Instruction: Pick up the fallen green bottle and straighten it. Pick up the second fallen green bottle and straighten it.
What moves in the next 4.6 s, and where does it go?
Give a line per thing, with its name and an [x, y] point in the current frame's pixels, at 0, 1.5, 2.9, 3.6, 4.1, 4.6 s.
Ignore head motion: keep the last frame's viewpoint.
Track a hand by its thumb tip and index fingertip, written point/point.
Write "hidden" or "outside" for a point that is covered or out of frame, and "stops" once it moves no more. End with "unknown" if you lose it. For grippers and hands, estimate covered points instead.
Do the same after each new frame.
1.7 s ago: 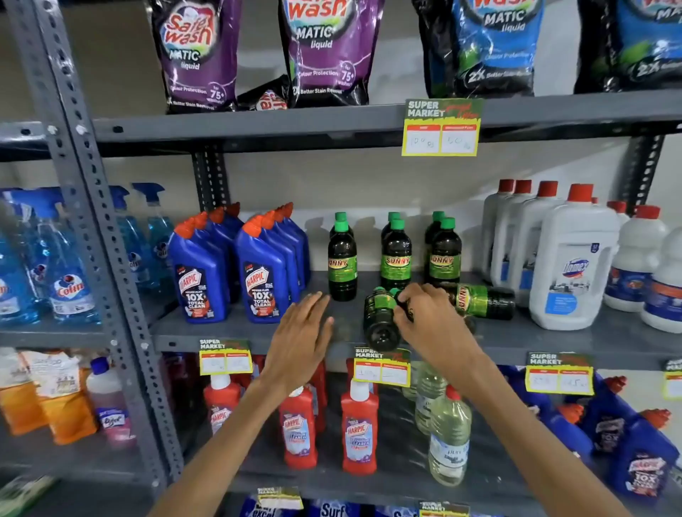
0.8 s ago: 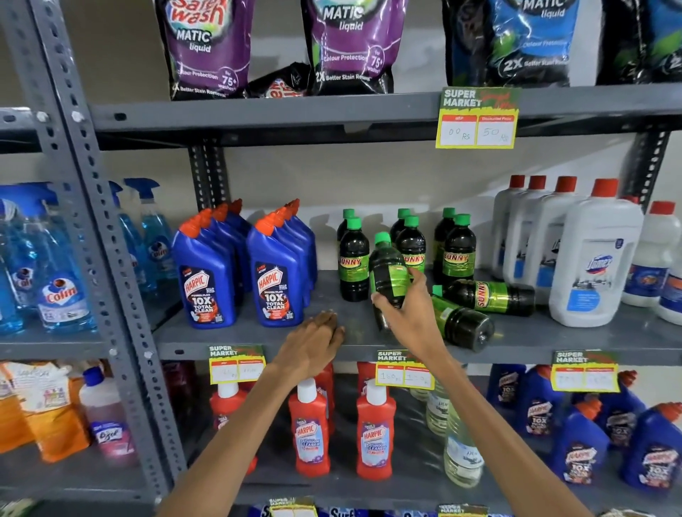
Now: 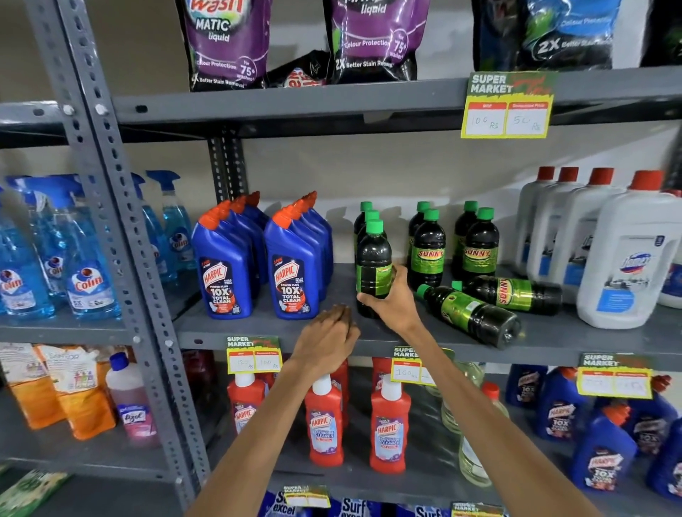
dark Sunny bottle with green cap and label: [471, 314] [471, 314] [460, 318] [456, 265] [445, 272] [443, 273]
right hand: [359, 297]/[385, 266] [362, 306]/[386, 281] [447, 320]/[467, 291] [436, 285]/[451, 259] [430, 291]/[447, 263] [436, 308]/[451, 282]

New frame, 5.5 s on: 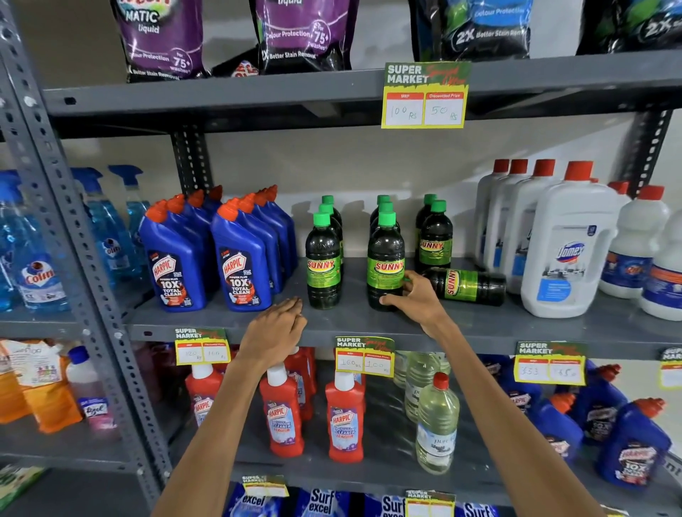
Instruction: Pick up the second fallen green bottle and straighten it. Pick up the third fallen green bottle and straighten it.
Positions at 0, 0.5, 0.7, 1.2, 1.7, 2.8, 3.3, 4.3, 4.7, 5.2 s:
dark Sunny bottle with green cap and label: [460, 285] [460, 285] [460, 285] [454, 291] [459, 255] [448, 260] stops
left hand: [301, 315]/[300, 298] [301, 315]/[300, 297] [300, 315]/[300, 298] [300, 314]/[300, 297] [301, 315]/[300, 298] [300, 314]/[299, 298] [411, 299]/[383, 288] [413, 299]/[392, 286] stops
right hand: [379, 305]/[390, 280] [394, 309]/[408, 274] [463, 292]/[451, 251] [466, 318]/[478, 299] [435, 286]/[468, 261] [425, 297]/[454, 273] [434, 299]/[457, 278] stops

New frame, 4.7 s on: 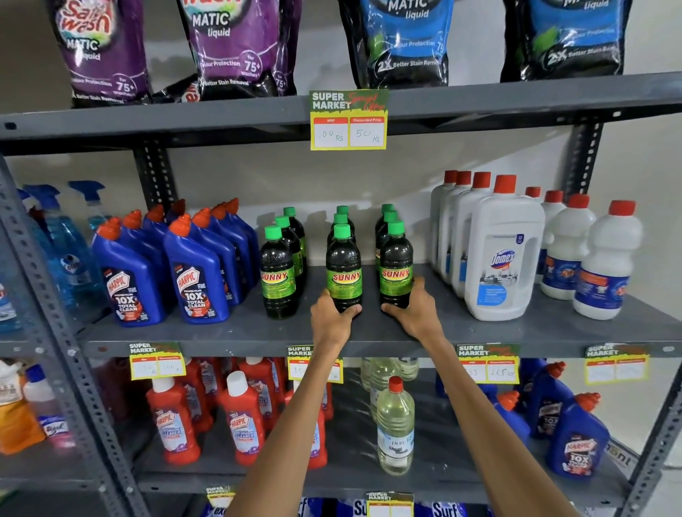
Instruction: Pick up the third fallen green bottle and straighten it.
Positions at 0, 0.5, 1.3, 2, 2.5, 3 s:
dark Sunny bottle with green cap and label: [343, 273] [343, 272] [341, 274] [331, 271] stops
left hand: [362, 307]/[343, 295] [359, 308]/[342, 295] [335, 317]/[302, 297] [293, 312]/[273, 297] stops
right hand: [383, 307]/[407, 285] [382, 306]/[404, 285] [389, 311]/[406, 289] [323, 305]/[351, 295] stops

